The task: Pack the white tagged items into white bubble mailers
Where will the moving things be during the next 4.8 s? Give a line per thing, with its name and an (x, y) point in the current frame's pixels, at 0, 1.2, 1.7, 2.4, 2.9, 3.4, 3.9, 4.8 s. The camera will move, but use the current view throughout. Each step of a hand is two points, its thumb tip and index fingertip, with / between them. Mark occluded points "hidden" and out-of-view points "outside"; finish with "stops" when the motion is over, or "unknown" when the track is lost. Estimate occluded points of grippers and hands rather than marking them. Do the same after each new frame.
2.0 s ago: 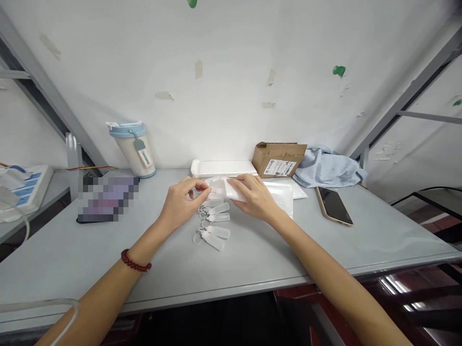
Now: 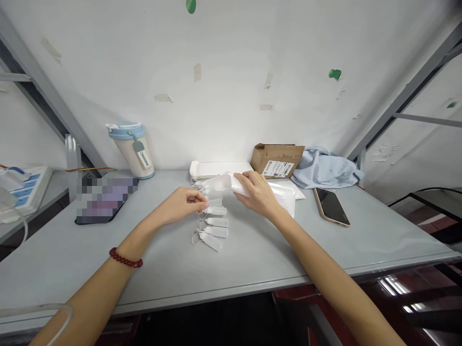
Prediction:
white bubble mailer: (264, 194) (257, 198) (254, 200) (250, 199) (260, 190) (257, 191) (258, 191) (253, 197)
white tag with key ring: (215, 210) (214, 196) hidden hidden hidden hidden hidden hidden
white tag with key ring: (217, 222) (217, 222) (217, 222) (217, 222) (217, 222) (216, 222) (217, 220) (214, 194)
left hand: (208, 204)/(208, 209) (210, 193)/(210, 196) (213, 200)/(216, 204) (211, 203)/(217, 211) (205, 204)/(207, 206) (204, 223)/(207, 222) (207, 221)/(205, 224) (209, 193)/(206, 198)
right hand: (237, 191)/(233, 175) (230, 200)/(224, 186) (227, 203)/(221, 188) (226, 203)/(218, 189) (237, 191)/(236, 173) (234, 196)/(233, 176) (234, 194)/(234, 176) (229, 200)/(227, 183)

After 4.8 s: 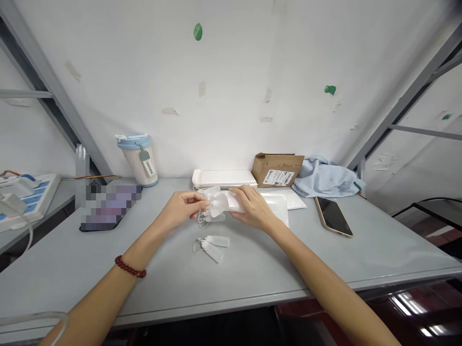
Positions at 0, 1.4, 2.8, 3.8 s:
white bubble mailer: (254, 206) (250, 212) (241, 213) (244, 206)
left hand: (210, 202)/(208, 206) (215, 214)/(222, 214) (214, 213)/(205, 218) (209, 194)/(206, 191)
right hand: (231, 209)/(229, 192) (219, 222)/(222, 196) (220, 220)/(212, 207) (229, 209)/(217, 205)

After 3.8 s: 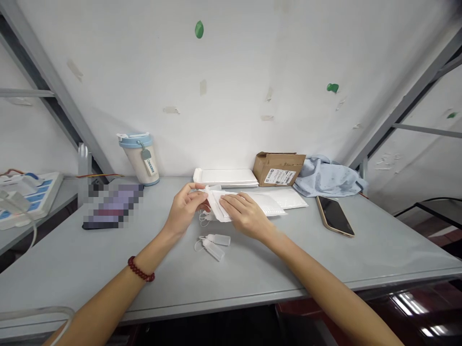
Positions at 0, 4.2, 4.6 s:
white bubble mailer: (245, 205) (289, 192) (289, 192)
left hand: (210, 193)/(207, 190) (198, 194)/(200, 196) (193, 182)/(196, 178)

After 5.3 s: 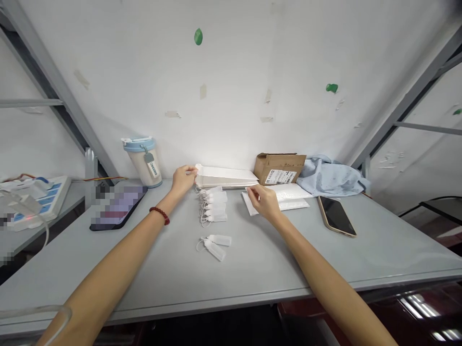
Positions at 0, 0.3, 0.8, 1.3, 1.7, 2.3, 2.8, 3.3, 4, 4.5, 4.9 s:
white bubble mailer: (226, 174) (224, 174) (230, 179) (242, 183) (249, 205) (249, 205) (252, 202) (251, 204) (257, 202) (254, 200) (252, 202)
white tag with key ring: (221, 240) (221, 240) (221, 240) (221, 240) (221, 240) (221, 240) (223, 241) (225, 234) (228, 215) (209, 186) (218, 193)
left hand: (198, 170)/(199, 172) (195, 174)/(195, 174) (204, 187)/(205, 188) (211, 189)/(212, 187) (224, 207)/(223, 211) (224, 203)/(221, 213) (228, 248)/(230, 233) (219, 232)/(227, 234) (233, 218)/(237, 207) (209, 188)/(211, 180) (216, 194)/(212, 188)
right hand: (249, 189)/(249, 195) (244, 191)/(243, 188) (256, 190)/(245, 171) (259, 192)/(243, 173) (229, 216)/(230, 182) (231, 215)/(230, 184) (233, 213)/(231, 184) (231, 212)/(231, 186) (234, 207)/(235, 182) stops

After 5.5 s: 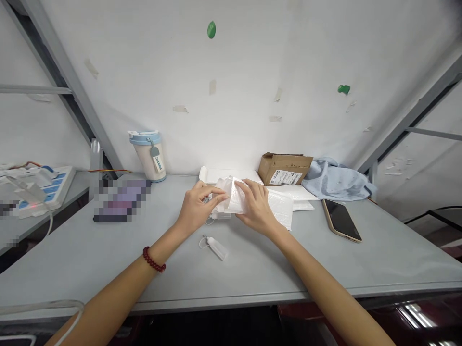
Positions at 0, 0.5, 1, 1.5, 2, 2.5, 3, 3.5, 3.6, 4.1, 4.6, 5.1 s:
white bubble mailer: (257, 202) (253, 202) (246, 201) (253, 194) (254, 193) (255, 194) (256, 194) (254, 196) (252, 198) (250, 200) (253, 199) (288, 205)
white tag with key ring: (217, 249) (217, 249) (217, 249) (217, 249) (219, 252) (220, 235) (215, 180) (222, 188) hidden hidden hidden hidden
left hand: (227, 195)/(226, 196) (229, 203)/(225, 188) (225, 209)/(225, 206) (221, 212)/(220, 213) (220, 264)/(228, 251) (226, 234)/(232, 225) (208, 180)/(209, 177) (221, 193)/(223, 187) (224, 196)/(225, 190) (220, 204)/(226, 208) (219, 203)/(226, 212) (196, 182)/(204, 182)
right hand: (238, 209)/(236, 183) (236, 209)/(235, 182) (233, 211)/(232, 184) (245, 201)/(247, 174) (246, 201)/(249, 176) (246, 201)/(248, 177) (246, 200)/(248, 177) (244, 202)/(245, 178) (242, 204)/(243, 179) (239, 205)/(238, 183) (242, 201)/(240, 182) (276, 193)/(295, 177)

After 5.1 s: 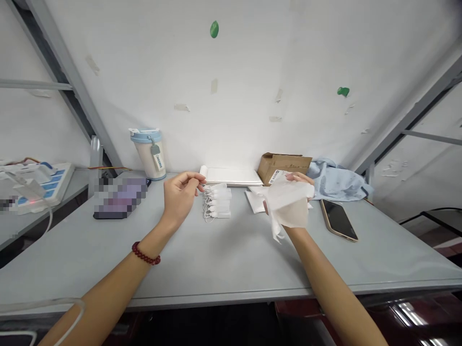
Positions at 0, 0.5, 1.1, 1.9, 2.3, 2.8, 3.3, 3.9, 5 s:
white bubble mailer: (287, 204) (287, 207) (270, 182) (267, 182) (266, 183) (262, 185) (265, 190) (258, 196) (256, 199)
white tag with key ring: (218, 186) (218, 186) (218, 186) (218, 186) (218, 186) (218, 187) (216, 178) (227, 187) (231, 197)
left hand: (197, 180)/(205, 181) (202, 183)/(209, 184) (211, 201)/(216, 202) (201, 209)/(204, 209) (207, 189)/(206, 184) (208, 187)/(210, 191) (205, 179)/(206, 181) (216, 187)/(219, 191) (222, 198)/(227, 201)
right hand: (276, 192)/(295, 177) (279, 188)/(298, 175) (263, 187)/(276, 169) (259, 188)/(265, 172) (258, 189)/(263, 172) (256, 190)/(261, 174) (259, 193)/(259, 177) (252, 199)/(249, 183) (248, 201)/(243, 187)

